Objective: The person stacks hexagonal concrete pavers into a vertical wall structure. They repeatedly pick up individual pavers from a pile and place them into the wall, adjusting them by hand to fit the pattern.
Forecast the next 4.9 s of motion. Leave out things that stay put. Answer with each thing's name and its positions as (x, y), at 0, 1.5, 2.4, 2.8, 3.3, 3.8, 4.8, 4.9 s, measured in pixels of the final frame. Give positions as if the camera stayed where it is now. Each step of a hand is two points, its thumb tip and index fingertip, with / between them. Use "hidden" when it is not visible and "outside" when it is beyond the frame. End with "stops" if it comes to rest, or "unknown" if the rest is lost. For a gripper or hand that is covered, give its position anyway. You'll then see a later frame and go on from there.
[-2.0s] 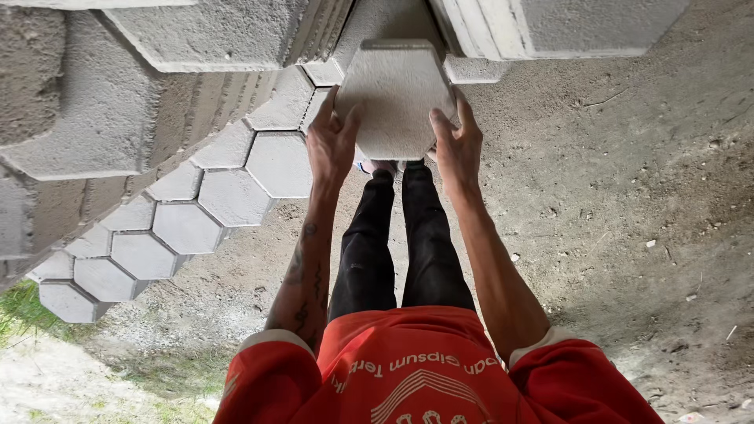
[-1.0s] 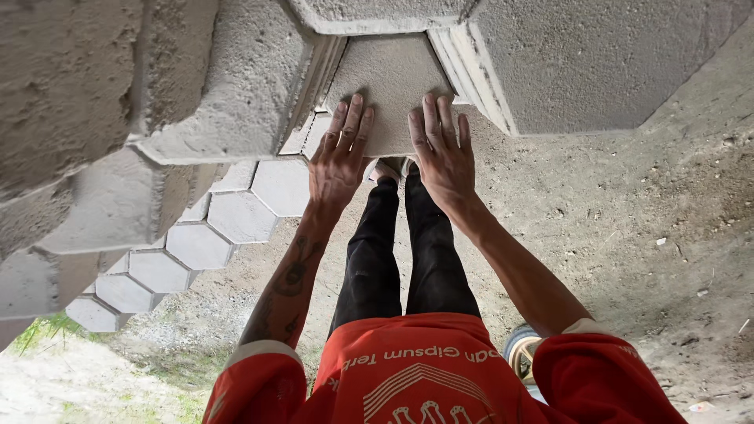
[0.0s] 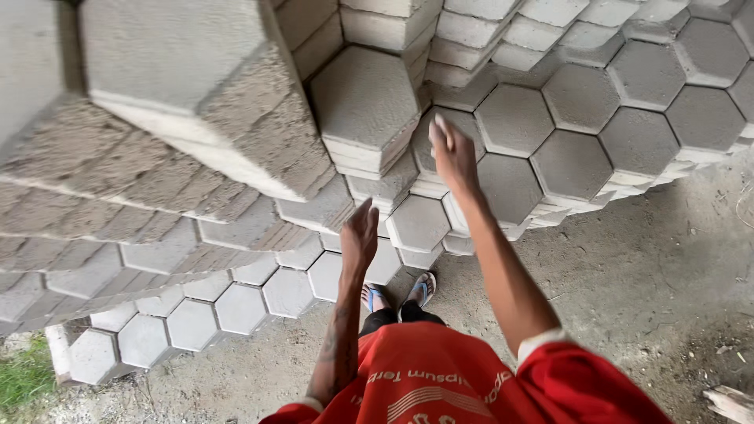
gray hexagonal concrete paver: (363, 95) (383, 129) (435, 255) (427, 232) (426, 233) (430, 218) (423, 220) (423, 220)
left hand: (378, 208)/(374, 198) (368, 170)/(336, 165) (408, 256)/(406, 241) (398, 239)/(400, 221) (407, 264)/(415, 235) (412, 249)/(416, 217) (367, 181)/(352, 179) (372, 170)/(352, 175)
right hand: (431, 123)/(436, 117) (412, 114)/(421, 91) (452, 253)/(467, 256) (448, 235)/(460, 236) (432, 267)/(436, 239) (441, 247)/(440, 223) (405, 136)/(410, 125) (412, 165)/(411, 159)

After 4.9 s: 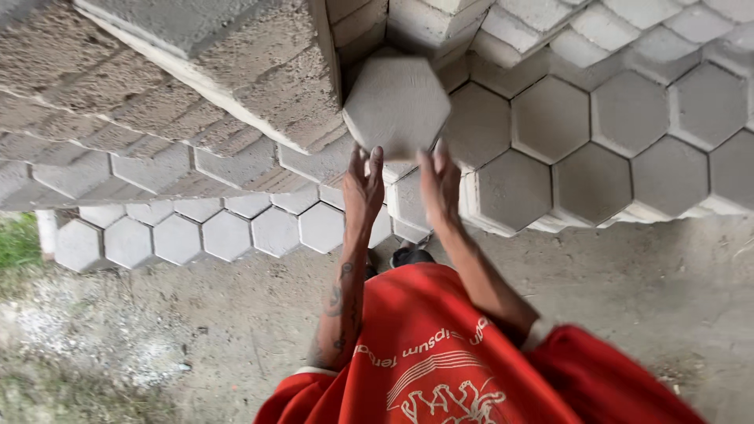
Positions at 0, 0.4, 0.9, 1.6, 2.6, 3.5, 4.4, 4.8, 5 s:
gray hexagonal concrete paver: (396, 106) (409, 119) (410, 154) (439, 226) (441, 205) (435, 199) (435, 199) (435, 199) hidden
gray hexagonal concrete paver: hidden hidden hidden hidden hidden (390, 95) (398, 137) (412, 173) (432, 212)
left hand: (380, 146)/(358, 142) (375, 142)/(375, 151) (371, 166)/(359, 139) (415, 214)/(407, 198) (409, 233)/(427, 207) (391, 183)/(389, 170) (374, 156)/(355, 149) (378, 178)/(369, 156) (403, 199)/(403, 183)
right hand: (424, 151)/(425, 142) (449, 106)/(475, 82) (445, 160)/(464, 138) (460, 229)/(467, 228) (437, 241)/(444, 217) (430, 105)/(444, 100) (420, 120)/(438, 103) (444, 184)/(458, 168) (464, 227)/(477, 217)

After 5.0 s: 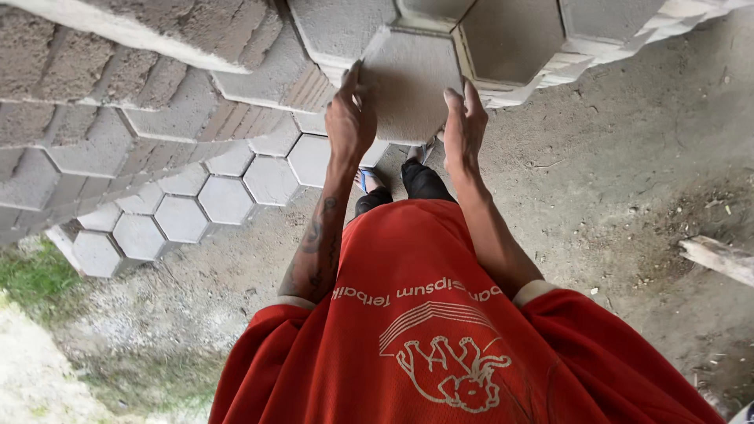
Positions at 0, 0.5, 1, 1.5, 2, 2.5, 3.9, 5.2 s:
gray hexagonal concrete paver: (408, 87) (420, 96) (422, 86) (423, 72) (414, 79) stops
gray hexagonal concrete paver: hidden hidden hidden hidden hidden hidden outside (304, 224)
left hand: (364, 81)/(360, 61) (397, 100)/(375, 76) (397, 134)/(408, 98) (398, 120)/(410, 81) (348, 155)/(333, 137) outside outside (272, 219)/(271, 199)
right hand: (450, 91)/(466, 75) (447, 104)/(473, 89) (424, 139)/(437, 102) (424, 125)/(438, 89) (426, 148)/(434, 110) (266, 46)/(285, 3) unknown

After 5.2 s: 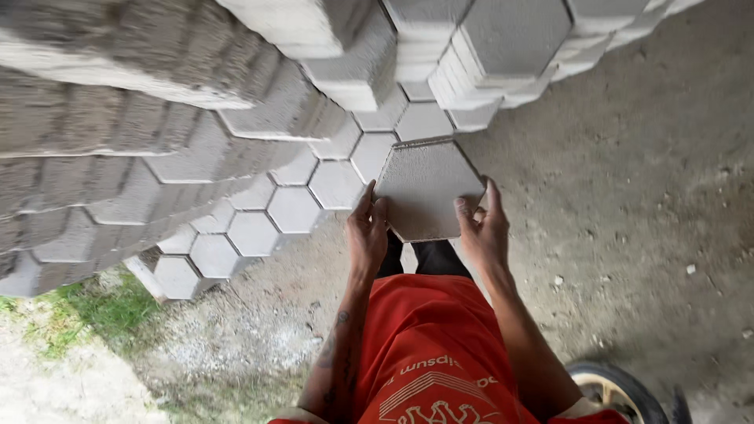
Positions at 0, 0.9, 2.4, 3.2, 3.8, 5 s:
gray hexagonal concrete paver: (429, 191) (413, 114) (409, 100) stops
gray hexagonal concrete paver: hidden hidden hidden outside outside (390, 168)
left hand: (378, 199)/(371, 181) (393, 114)/(387, 105) (386, 179)/(383, 178) (221, 3)/outside outside (337, 184)/(327, 156)
right hand: (459, 201)/(487, 179) (433, 123)/(449, 115) (429, 164)/(427, 164) outside outside (442, 164)/(455, 135)

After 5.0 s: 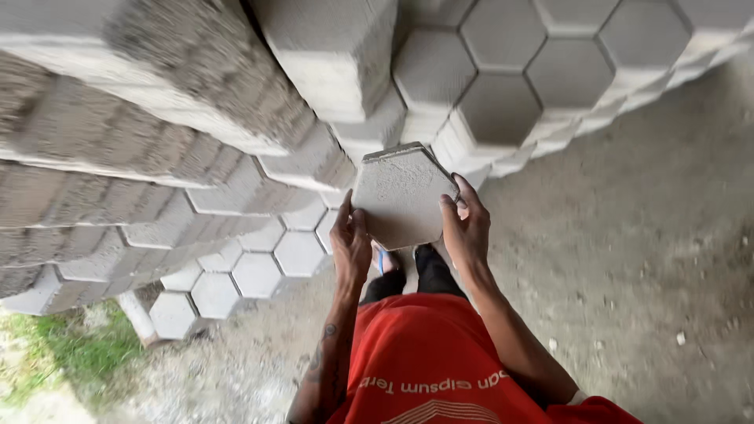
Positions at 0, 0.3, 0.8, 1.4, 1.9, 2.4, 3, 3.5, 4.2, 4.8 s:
gray hexagonal concrete paver: (403, 198) (415, 239) (416, 186) (414, 180) (412, 168) stops
gray hexagonal concrete paver: (324, 19) (324, 19) (324, 19) (324, 19) (324, 19) (324, 19) (324, 19) (324, 19) (327, 30) (336, 55)
left hand: (356, 212)/(348, 190) (381, 232)/(383, 223) (395, 173)/(392, 168) (405, 187)/(408, 171) (405, 181)/(408, 157) (406, 187)/(410, 158) (385, 241)/(382, 234) (318, 134)/(302, 111) (313, 78)/(279, 79) (321, 106)/(316, 118)
right hand: (445, 197)/(455, 177) (441, 229)/(451, 222) (436, 179)/(445, 173) (422, 201)/(426, 175) (424, 185)/(425, 163) (430, 193)/(433, 174) (422, 222)/(426, 213) (395, 37)/(403, 24) (425, 17)/(415, 25) (353, 0)/outside

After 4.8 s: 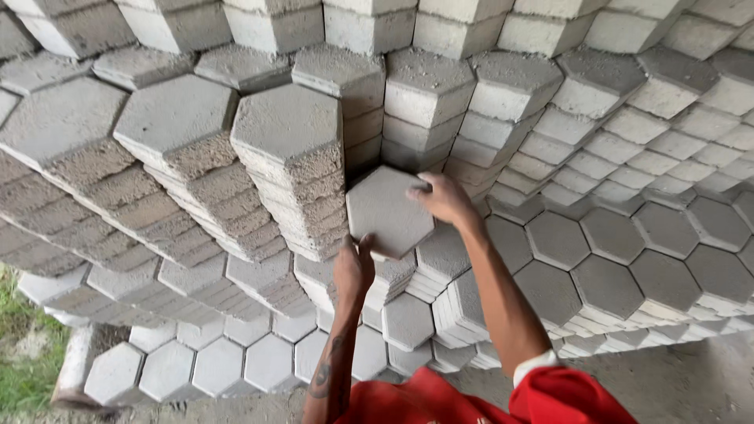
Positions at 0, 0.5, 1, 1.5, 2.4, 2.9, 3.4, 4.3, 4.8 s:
gray hexagonal concrete paver: (390, 211) (379, 304) (392, 376) (413, 321) (417, 304) (418, 306) (410, 310) stops
gray hexagonal concrete paver: hidden (385, 193) (385, 193) (385, 193) (385, 193) (385, 193) (385, 193) (385, 193) (387, 210)
left hand: (369, 233)/(361, 240) (349, 305)/(341, 290) (374, 370)/(364, 368) (399, 315)/(390, 310) (399, 327)/(407, 305) (401, 335)/(408, 309) (394, 337)/(403, 312) (354, 261)/(355, 252) (374, 222)/(354, 222)
right hand: (412, 189)/(420, 177) (409, 304)/(423, 294) (418, 379)/(425, 385) (431, 326)/(438, 327) (410, 335)/(419, 314) (419, 343)/(419, 319) (413, 353)/(424, 334) (404, 241)/(411, 236) (407, 246)/(407, 245)

